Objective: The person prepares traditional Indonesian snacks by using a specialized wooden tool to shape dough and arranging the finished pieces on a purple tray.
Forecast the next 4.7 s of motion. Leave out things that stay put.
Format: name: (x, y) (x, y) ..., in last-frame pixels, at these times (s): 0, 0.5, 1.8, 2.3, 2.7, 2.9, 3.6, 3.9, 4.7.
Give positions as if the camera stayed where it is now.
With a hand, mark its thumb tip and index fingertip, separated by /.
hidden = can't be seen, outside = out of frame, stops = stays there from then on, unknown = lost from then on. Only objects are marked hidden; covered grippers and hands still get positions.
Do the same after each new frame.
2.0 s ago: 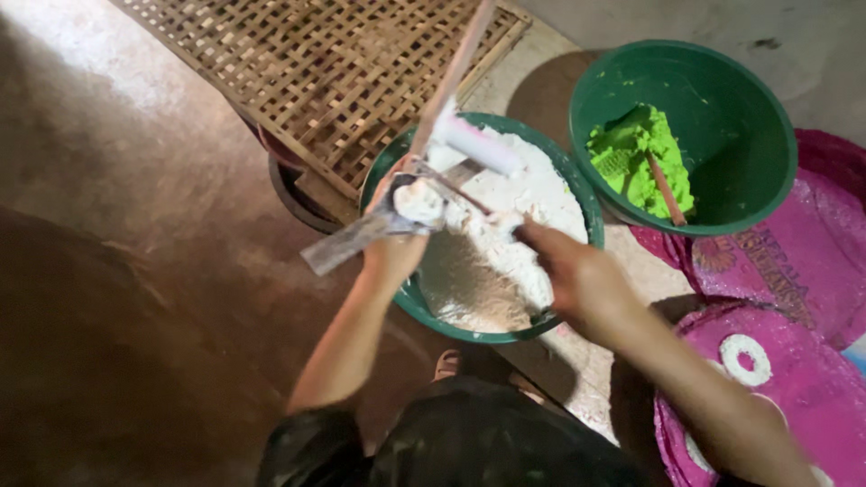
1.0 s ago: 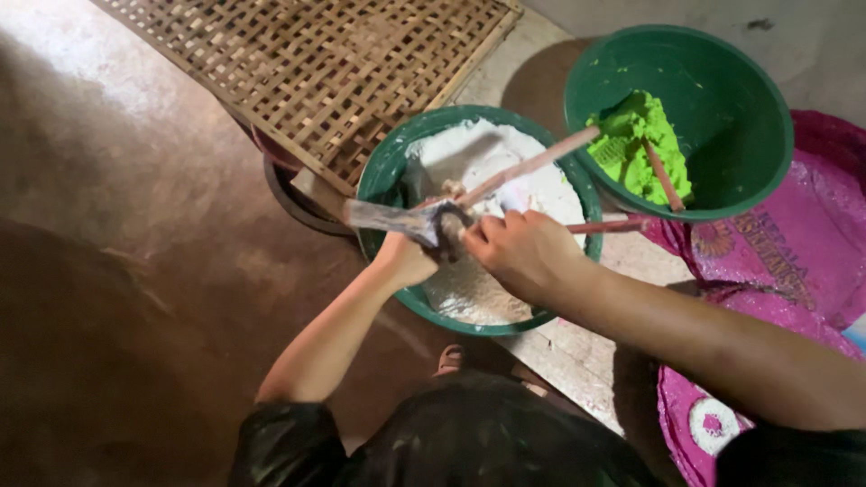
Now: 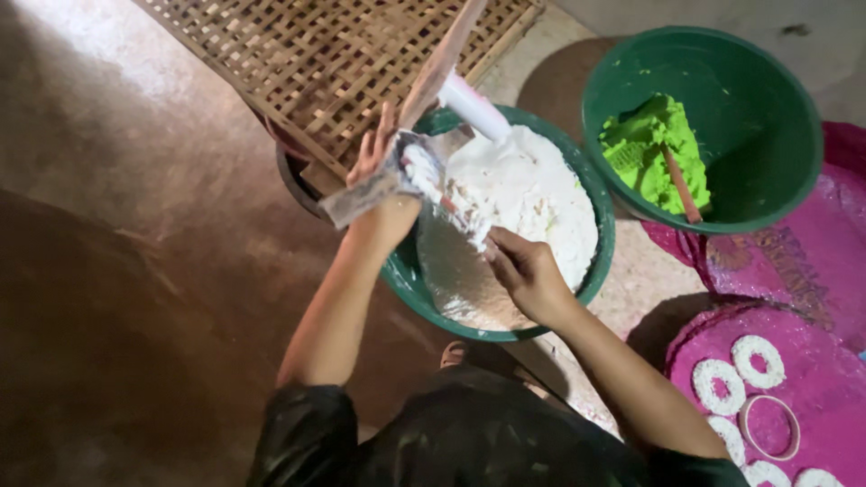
wooden press base with brass barrel: (414, 168) (541, 266) outside outside (863, 420) outside outside outside outside
wooden press plunger: (433, 81) (700, 210) outside outside outside outside outside outside outside
wooden-handled spatula with white dough: (480, 237) hidden (484, 262) stops
thin pink ring mold: (770, 427) (770, 427) (770, 427) (770, 427) (770, 427) (770, 427) (770, 427) (789, 417) outside
left hand: (420, 170)/(411, 141) (548, 299)/(576, 281) outside (862, 313)/outside (814, 292)/(830, 303) (838, 304)/(850, 318) outside (852, 441)/outside outside
right hand: (492, 258)/(484, 244) (655, 267)/(646, 205) outside outside outside outside outside outside outside

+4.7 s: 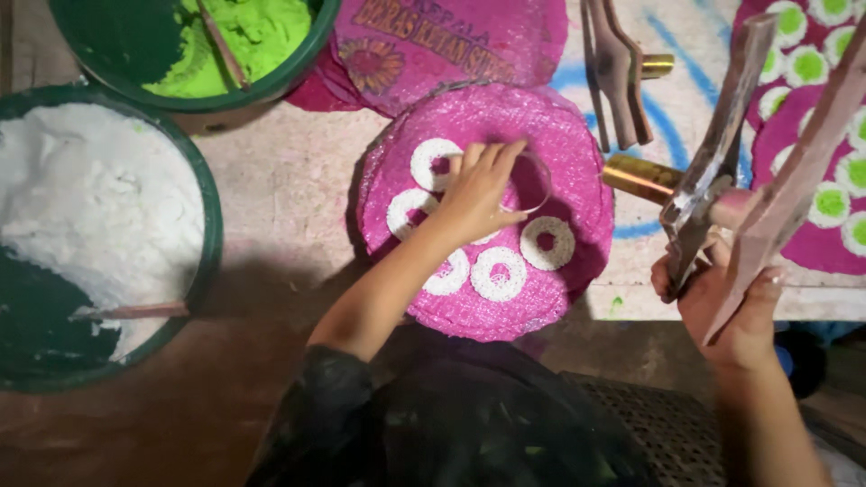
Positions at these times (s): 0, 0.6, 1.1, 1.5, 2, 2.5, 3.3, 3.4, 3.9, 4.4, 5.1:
wooden press base with brass barrel: (693, 200) (564, 226) (528, 177) (541, 169) (542, 186) (663, 170) (558, 251) (519, 252) outside outside outside
wooden press plunger: (769, 216) (619, 210) (553, 151) (566, 147) (571, 166) (711, 178) (598, 250) (552, 303) outside outside outside
wooden-handled spatula with white dough: (133, 311) (133, 311) (133, 311) (133, 311) (133, 311) (133, 311) (133, 311) (133, 311) (133, 311) (116, 321) (94, 334)
thin pink ring mold: (521, 181) (524, 187) (524, 187) (524, 187) (524, 187) (528, 186) (477, 140) stops
left hand: (522, 221)/(519, 139) (493, 101)/(565, 82) (430, 73)/(452, 91) (458, 71)/(471, 89) (469, 84)/(482, 101) (525, 221)/(522, 141) (547, 270)/(567, 203) (541, 329)/(562, 270) outside/(294, 469) outside outside
right hand: (792, 281)/(678, 220) (651, 239)/(613, 261) (584, 172)/(592, 219) (591, 165)/(602, 183) (602, 176)/(613, 213) (739, 217)/(680, 233) (612, 312)/(629, 279) (588, 354)/(616, 287) outside outside (31, 357)/(49, 346)

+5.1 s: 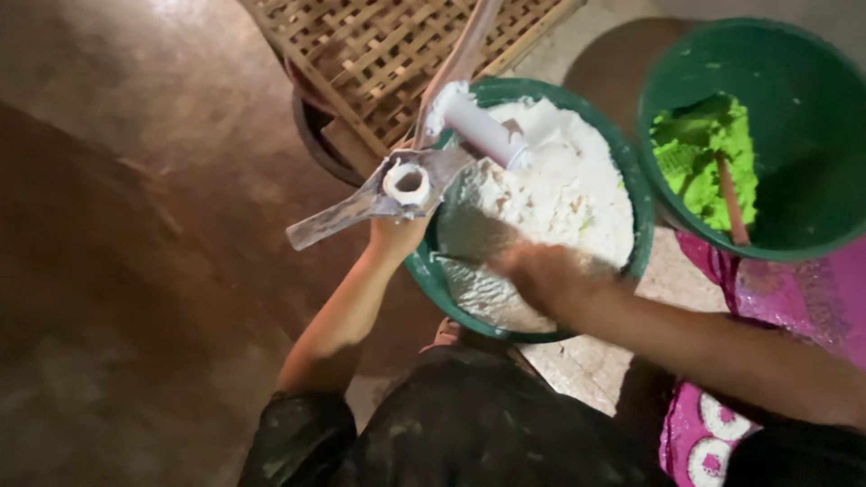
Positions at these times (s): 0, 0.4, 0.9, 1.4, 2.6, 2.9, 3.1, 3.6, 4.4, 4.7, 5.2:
wooden press base with brass barrel: (406, 184) (412, 177) (423, 182) (485, 244) (447, 178) (466, 172) (457, 174) (467, 199) (501, 232) (469, 196) (492, 185)
wooden press plunger: (447, 103) (449, 102) (463, 109) (578, 194) (489, 111) (498, 87) (489, 85) (526, 123) (572, 190) (515, 119) (527, 83)
wooden-handled spatula with white dough: (494, 264) (540, 250) (557, 330) (614, 244) (536, 231) (524, 244) (535, 262) (572, 249) (632, 283) (572, 232) (535, 234)
left hand: (439, 185)/(426, 163) (442, 182)/(428, 155) (454, 183)/(438, 149) (523, 249)/(523, 207) (476, 200)/(471, 170) (473, 180)/(461, 147) (466, 175)/(465, 143) (496, 201)/(490, 155) (503, 245)/(522, 198) (494, 199)/(489, 161) (502, 200)/(497, 156)
right hand: (517, 267)/(521, 267) (554, 262)/(526, 234) (580, 350)/(553, 325) (658, 275)/(632, 252) (589, 303)/(567, 245) (567, 307)/(550, 257) (579, 311)/(556, 265) (618, 296)/(594, 259) (577, 292)/(572, 277) (626, 288)/(613, 242) (567, 276)/(560, 237)

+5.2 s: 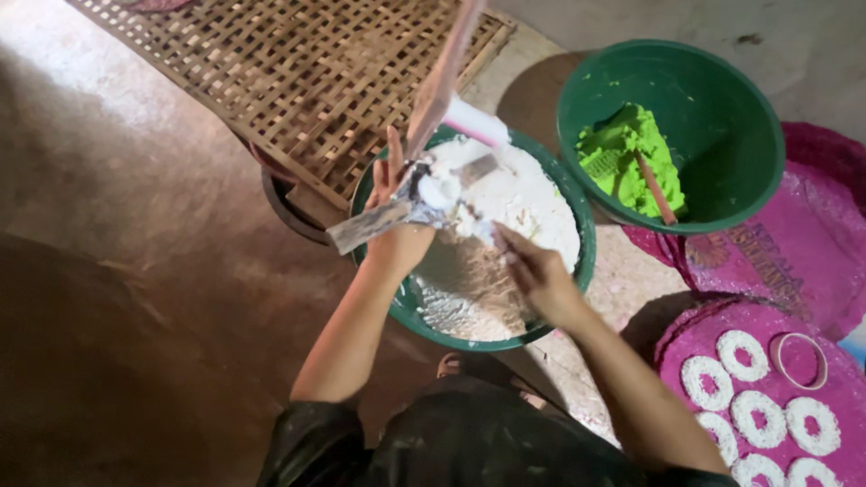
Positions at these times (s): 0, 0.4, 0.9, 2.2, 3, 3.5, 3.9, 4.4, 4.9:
wooden press base with brass barrel: (428, 193) (377, 140) (613, 338) outside (849, 464) (820, 461) (801, 446) (787, 387) (785, 388)
wooden press plunger: (436, 103) (410, 52) (861, 384) outside outside outside outside (827, 387) (827, 401)
wooden-handled spatula with white dough: (495, 239) (474, 271) (450, 250) stops
thin pink ring mold: (801, 361) (801, 361) (801, 361) (801, 361) (801, 361) (734, 385) (811, 386) stops
round purple tray: (765, 406) (765, 406) (765, 406) (702, 402) (827, 410) (839, 412) stops
left hand: (439, 205)/(426, 168) (413, 169)/(415, 159) (617, 354)/(632, 347) (715, 300)/(706, 289) (695, 407)/(703, 356) (735, 420)/(750, 375) (821, 329)/outside (735, 266)/(758, 272) (740, 284)/(753, 289)
right hand: (510, 261)/(497, 228) (513, 295)/(494, 260) outside outside outside outside outside outside/(823, 467) (860, 434)/(823, 466)

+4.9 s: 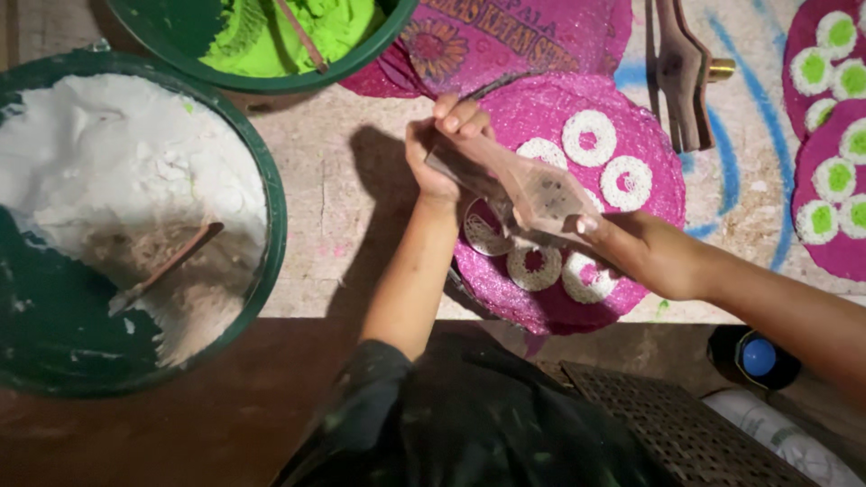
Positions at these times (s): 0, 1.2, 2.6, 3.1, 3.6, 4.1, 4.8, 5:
wooden press base with brass barrel: (511, 210) (677, 231) (522, 209) (471, 168) (469, 146) (530, 160) (722, 226) (730, 256)
wooden press plunger: (548, 199) (757, 253) (566, 184) (488, 140) (489, 124) (559, 141) (771, 244) (774, 275)
thin pink ring mold: (490, 227) (497, 227) hidden (469, 174) (469, 174) (469, 174) (487, 130) (497, 104)
left hand: (420, 123)/(436, 119) (495, 259)/(499, 173) (423, 65)/(489, 61) (347, 70)/(379, 85) (351, 44)/(379, 66) (435, 96)/(457, 94) (499, 165)/(475, 89) (509, 143)/(502, 54)
right hand: (579, 219)/(582, 249) (787, 305)/(655, 266) (597, 200)/(562, 243) (526, 151)/(544, 197) (517, 141)/(526, 156) (598, 158)/(599, 196) (768, 302)/(693, 255) (773, 329)/(702, 279)

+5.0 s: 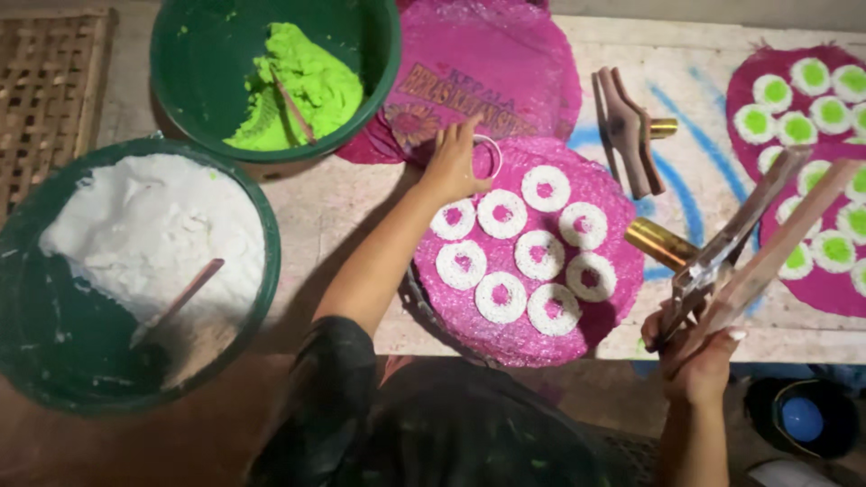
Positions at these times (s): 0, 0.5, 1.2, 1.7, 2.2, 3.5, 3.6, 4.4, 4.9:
wooden press base with brass barrel: (701, 273) (554, 235) (195, 424) (232, 336) (162, 380) outside outside outside outside
wooden press plunger: (744, 287) (580, 290) outside (277, 232) (144, 285) outside outside outside outside
wooden-handled spatula with white dough: (180, 300) (180, 300) (180, 300) (180, 300) (180, 300) (149, 355) (156, 348) (139, 356) (201, 370)
white dough ring: (453, 218) (453, 218) (453, 218) (453, 218) (476, 234) hidden hidden hidden hidden
left hand: (490, 189)/(476, 118) (594, 325)/(605, 274) (266, 460)/(291, 428) (264, 361)/(279, 334) (196, 385)/(205, 335) (18, 452)/(1, 443) (15, 448)/outside outside outside
right hand: (751, 337)/(683, 299) (594, 338)/(616, 273) outside/(464, 430) (434, 238)/(429, 172) (481, 226)/(482, 214) (155, 360)/(152, 340) (149, 353)/(163, 337) (135, 367)/(126, 360) (193, 381)/(171, 384)

